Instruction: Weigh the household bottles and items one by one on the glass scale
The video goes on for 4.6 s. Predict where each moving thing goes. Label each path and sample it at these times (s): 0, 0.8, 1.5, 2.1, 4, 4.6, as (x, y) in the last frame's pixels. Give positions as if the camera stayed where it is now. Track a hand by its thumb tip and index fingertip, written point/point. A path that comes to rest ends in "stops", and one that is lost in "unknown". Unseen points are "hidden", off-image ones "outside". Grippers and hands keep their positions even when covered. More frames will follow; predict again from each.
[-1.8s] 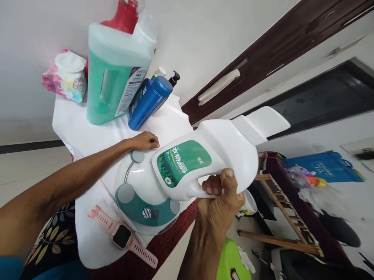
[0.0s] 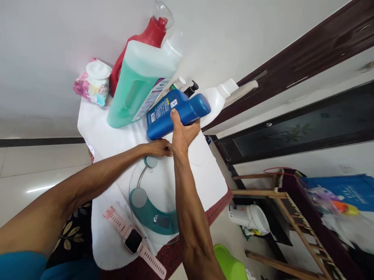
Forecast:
blue bottle: (174, 113) (225, 193) (208, 193) (201, 190) (246, 172) (246, 172)
large jug of green liquid: (142, 82) (142, 82) (142, 82) (142, 82) (140, 84) (149, 119)
right hand: (174, 107)/(183, 107) (198, 199)/(213, 191) (213, 225)/(230, 202) (195, 195)/(207, 186) (210, 198)/(207, 190) (207, 195)/(208, 189)

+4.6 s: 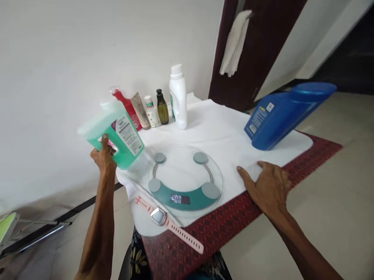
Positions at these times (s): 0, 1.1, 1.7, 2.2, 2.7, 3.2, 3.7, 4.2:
white detergent bottle: (178, 98) (178, 98) (178, 98) (178, 98) (178, 98) (178, 98) (184, 92) hidden
large jug of green liquid: (116, 136) (169, 138) (171, 136) (211, 82) (243, 90) (245, 93) stops
left hand: (106, 130)/(105, 147) (145, 165)/(137, 160) (174, 147)/(153, 158) (216, 64)/(193, 97) (243, 75)/(232, 96) (198, 90)/(186, 97) (182, 84)/(182, 98) unknown

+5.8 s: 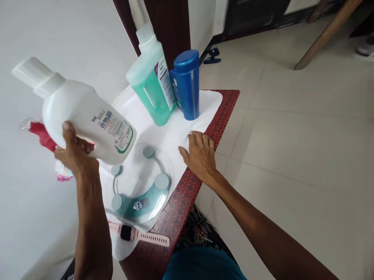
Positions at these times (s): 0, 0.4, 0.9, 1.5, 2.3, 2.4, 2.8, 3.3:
white detergent bottle: (85, 118) (120, 83) (131, 89) stops
dark olive pump bottle: (101, 118) (101, 118) (101, 118) (103, 119) (115, 155) (117, 156) (125, 160) (158, 116)
left hand: (67, 122)/(72, 145) (101, 84)/(115, 99) unknown
right hand: (181, 146)/(184, 138) (182, 145)/(186, 137) (179, 145)/(187, 137) (179, 145)/(186, 137) (180, 148)/(185, 138) (180, 148)/(185, 138) (180, 149)/(186, 141) (119, 179)/(132, 147)

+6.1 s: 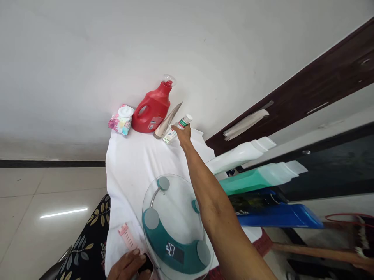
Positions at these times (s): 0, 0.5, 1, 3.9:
small clear bottle with green label: (177, 129) (207, 179) (209, 208) (201, 143)
beige squeeze tube: (168, 121) (168, 121) (168, 121) (185, 126)
right hand: (172, 126)/(180, 124) (197, 172)/(205, 173) (192, 203)/(204, 193) (189, 119)/(191, 127)

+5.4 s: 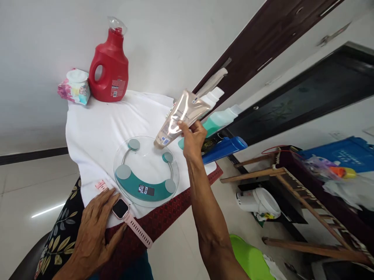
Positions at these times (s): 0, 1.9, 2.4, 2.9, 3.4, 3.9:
red detergent bottle: (109, 68) (109, 68) (112, 70) (129, 85) (181, 105) (184, 151)
right hand: (179, 121)/(180, 122) (109, 71)/(114, 80) (96, 51)/(93, 68) (136, 69)/(135, 92) (193, 100)/(182, 128) (207, 156)/(192, 177)

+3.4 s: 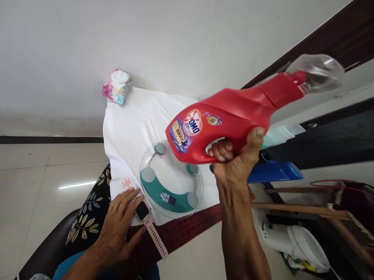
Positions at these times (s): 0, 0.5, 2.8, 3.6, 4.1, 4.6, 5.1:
red detergent bottle: (234, 121) (227, 172) (207, 95) stops
pink wet wipes pack: (117, 86) (117, 86) (117, 86) (159, 135) (186, 167) (180, 175) (180, 175)
left hand: (139, 223)/(144, 199) (141, 223)/(144, 200) (145, 221)/(148, 199) (145, 223)/(145, 199) (139, 222)/(145, 199) (147, 227)/(150, 200) (166, 177)/(210, 165)
right hand: (258, 119)/(228, 146) (266, 192)/(232, 206) (173, 89)/(203, 83) unknown

